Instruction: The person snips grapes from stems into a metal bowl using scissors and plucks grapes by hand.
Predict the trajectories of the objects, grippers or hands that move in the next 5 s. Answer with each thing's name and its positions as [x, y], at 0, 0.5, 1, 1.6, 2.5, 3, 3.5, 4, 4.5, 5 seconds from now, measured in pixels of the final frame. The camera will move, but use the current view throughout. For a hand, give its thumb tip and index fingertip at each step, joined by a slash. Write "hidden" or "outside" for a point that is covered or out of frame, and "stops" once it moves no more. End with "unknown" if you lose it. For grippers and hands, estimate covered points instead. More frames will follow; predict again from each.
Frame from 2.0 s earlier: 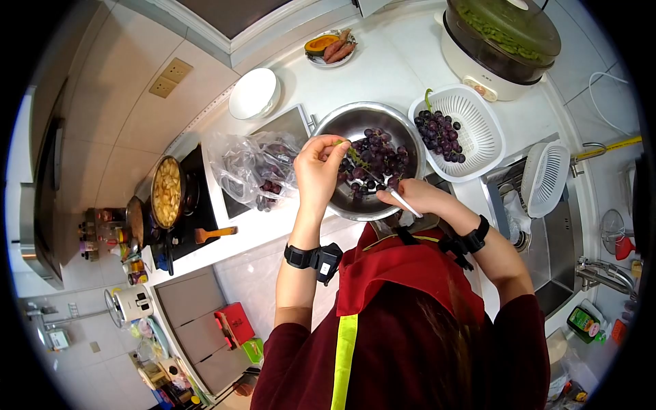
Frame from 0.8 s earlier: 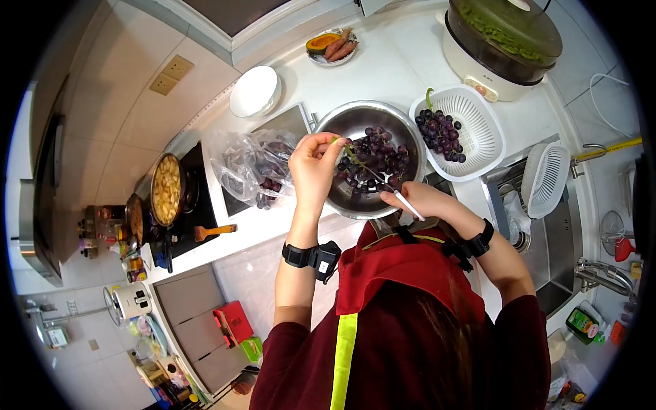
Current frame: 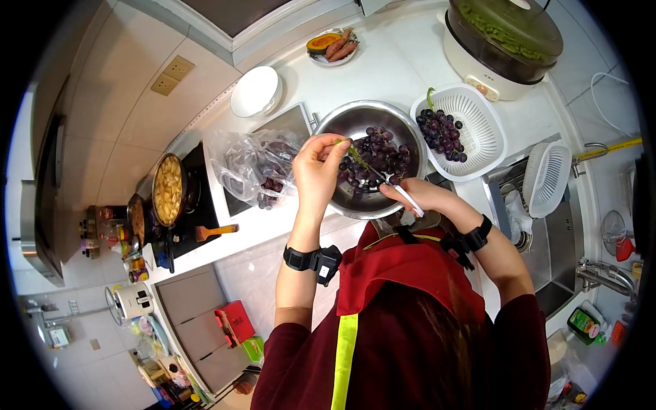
white-handled scissors: [393, 186] [390, 187] [399, 184] [394, 191] [388, 188] [395, 186] [394, 182] [391, 178] [395, 177] [428, 164]
nearly bare green grape stem: [356, 156] [352, 156] [347, 146] [345, 156] [354, 158] [346, 155] [347, 155] [353, 157] [354, 160] [341, 204]
left hand: [344, 144]/[341, 139] [341, 141]/[338, 137] [332, 137]/[330, 134] [333, 141]/[327, 140] [338, 142]/[332, 140] [334, 140]/[327, 141] [337, 141]/[329, 141] [346, 143]/[338, 144] [342, 145]/[333, 146] [306, 196]/[306, 195]
right hand: [381, 188]/[404, 209] [379, 195]/[396, 202] [388, 187]/[414, 209] [383, 204]/[409, 203] [376, 195]/[401, 202] [383, 202]/[411, 182] [387, 198]/[410, 172] [386, 192]/[407, 169] [388, 191]/[410, 173] [424, 187]/[448, 178]

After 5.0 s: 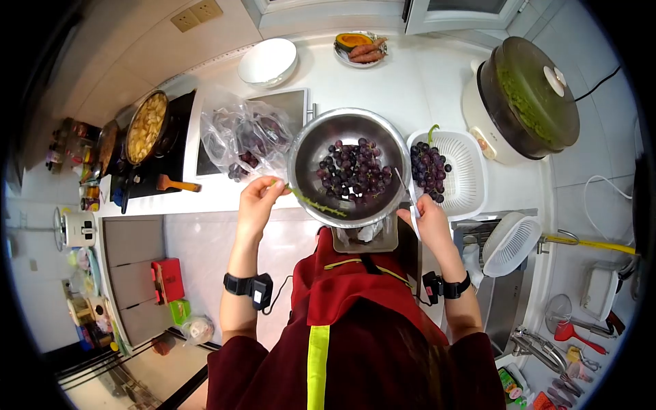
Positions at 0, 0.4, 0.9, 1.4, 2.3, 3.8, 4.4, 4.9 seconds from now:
white-handled scissors: [409, 195] [420, 211] [439, 219] [454, 213] [462, 223] [401, 190] [382, 190] [388, 194]
nearly bare green grape stem: [314, 203] [325, 239] hidden hidden hidden hidden hidden hidden
purple grape bunch with thick green stem: [428, 168] [428, 168] [428, 168] [428, 168] [432, 171] [366, 166] [354, 177] [355, 174]
left hand: [282, 184]/[282, 182] [310, 234]/[311, 234] [353, 230]/[352, 219] [403, 198]/[402, 195] [433, 146]/[428, 142] [348, 151]/[350, 144] [340, 168]/[346, 162] [335, 167]/[342, 161]
right hand: [397, 215]/[422, 214] [410, 223]/[429, 220] [428, 227]/[446, 225] [450, 217]/[459, 216] [452, 227]/[462, 222] [401, 191]/[400, 212] [376, 184]/[384, 216] [384, 194]/[390, 216]

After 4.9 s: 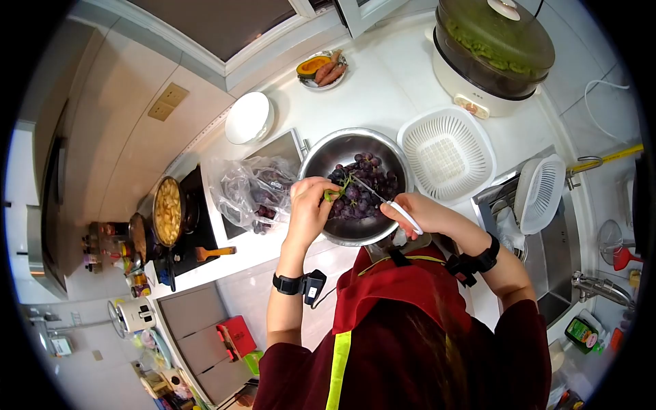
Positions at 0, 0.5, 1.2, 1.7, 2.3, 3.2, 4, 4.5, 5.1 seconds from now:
white-handled scissors: [387, 203] [387, 211] [390, 194] [380, 214] [376, 217] [376, 215] [373, 220] [370, 216] [380, 217]
purple grape bunch with thick green stem: [351, 197] [354, 207] [350, 210] [330, 196] [339, 201] [348, 210] [338, 204] [339, 206] [335, 198]
left hand: [331, 198]/[335, 190] [336, 209]/[342, 203] [332, 209]/[337, 202] [313, 191]/[313, 185] [327, 194]/[322, 193] [337, 205]/[332, 205] [320, 200]/[319, 193] [324, 203]/[323, 198] [315, 196]/[312, 190]
right hand: [381, 206]/[399, 222] [374, 214]/[417, 231] [381, 199]/[406, 210] [375, 221]/[392, 229] [369, 222]/[393, 238] [355, 211]/[392, 235] [362, 225]/[390, 238] [359, 218]/[383, 238] [370, 218]/[388, 235]

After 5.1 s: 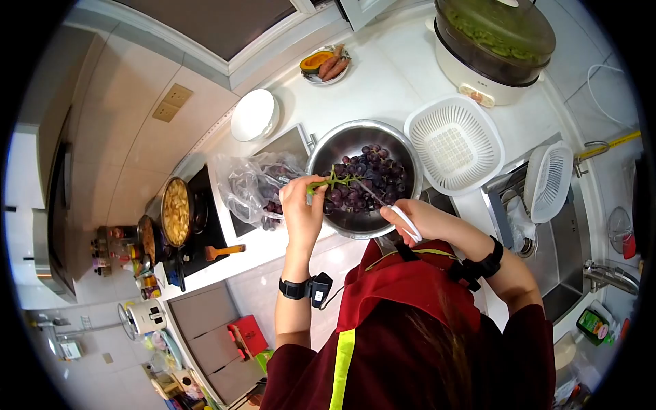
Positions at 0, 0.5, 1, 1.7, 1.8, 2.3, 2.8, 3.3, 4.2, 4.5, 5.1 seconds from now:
white-handled scissors: [390, 207] [382, 214] [380, 211] [388, 213] [387, 213] [376, 212] [370, 212] [362, 225] [347, 222] [333, 219] [343, 209]
purple grape bunch with thick green stem: [343, 189] [346, 197] [346, 198] [334, 192] [336, 191] [345, 193] [344, 196] [342, 203] [329, 190] [317, 190] [330, 187]
left hand: [323, 188]/[320, 181] [326, 191]/[324, 185] [329, 192]/[326, 186] [322, 179]/[313, 180] [324, 177]/[314, 178] [331, 166]/[318, 175] [336, 169]/[323, 177] [337, 176]/[324, 182] [326, 169]/[313, 174] [320, 168]/[307, 173] [330, 167]/[317, 169]
right hand: [380, 208]/[398, 225] [376, 227]/[403, 225] [373, 223]/[400, 221] [385, 227]/[406, 221] [385, 229]/[406, 222] [367, 220]/[393, 229] [358, 209]/[376, 232] [352, 218]/[367, 249] [339, 220]/[347, 241] [327, 216]/[334, 239] [341, 204]/[344, 232]

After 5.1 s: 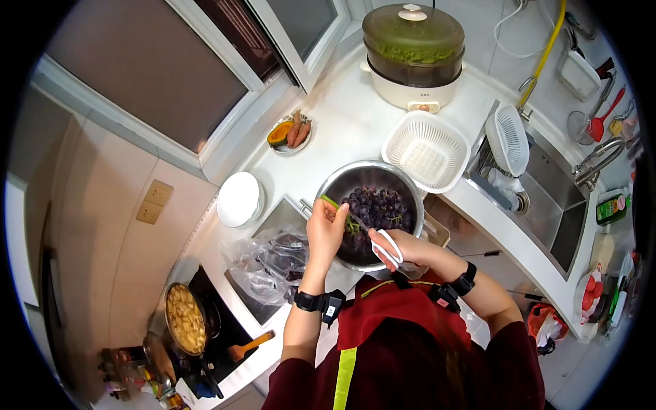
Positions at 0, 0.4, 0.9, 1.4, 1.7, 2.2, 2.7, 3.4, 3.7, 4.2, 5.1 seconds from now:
purple grape bunch with thick green stem: [352, 223] [349, 220] [339, 218] [338, 215] [341, 216] [339, 216] [331, 210] [339, 215] [337, 217] [329, 206] [336, 217]
left hand: [345, 205]/[333, 213] [340, 202]/[329, 210] [330, 200]/[320, 209] [333, 200]/[320, 207] [335, 203]/[327, 211] [328, 201]/[325, 207] [315, 197]/[314, 197] [327, 205]/[326, 203] [323, 205]/[322, 202] [309, 200]/[309, 195] [316, 199]/[323, 198]
right hand: [371, 229]/[381, 257] [373, 235]/[388, 254] [375, 241]/[387, 263] [366, 234]/[378, 261] [363, 231]/[374, 260] [363, 232]/[381, 255] [369, 237]/[382, 259] [362, 234]/[380, 258] [360, 240]/[388, 259] [370, 233]/[392, 253] [364, 240]/[386, 259]

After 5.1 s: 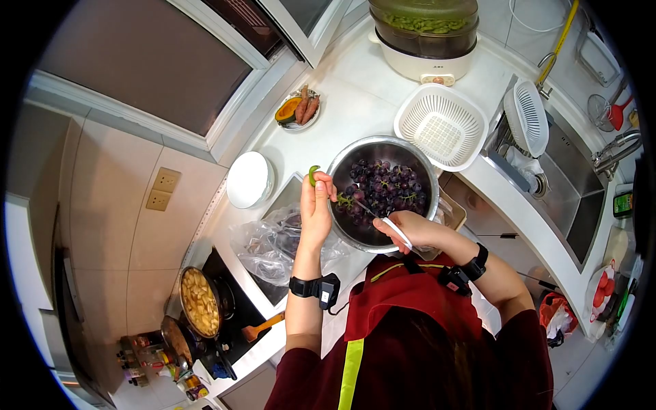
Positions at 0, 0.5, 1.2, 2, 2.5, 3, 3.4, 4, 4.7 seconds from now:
white-handled scissors: [381, 218] [382, 222] [388, 222] [382, 225] [382, 223] [394, 224] [390, 220] [385, 222] [395, 221]
left hand: [321, 180]/[330, 178] [325, 181]/[333, 181] [331, 181]/[334, 176] [342, 178]/[343, 174] [345, 178]/[347, 174] [324, 174]/[330, 160] [324, 178]/[333, 167] [330, 181]/[338, 170] [311, 171]/[318, 158]
right hand: [374, 223]/[398, 242] [375, 227]/[399, 242] [381, 224]/[405, 242] [373, 234]/[400, 239] [373, 232]/[401, 236] [388, 231]/[412, 236] [381, 222]/[406, 238] [377, 227]/[402, 235] [388, 228]/[410, 232]

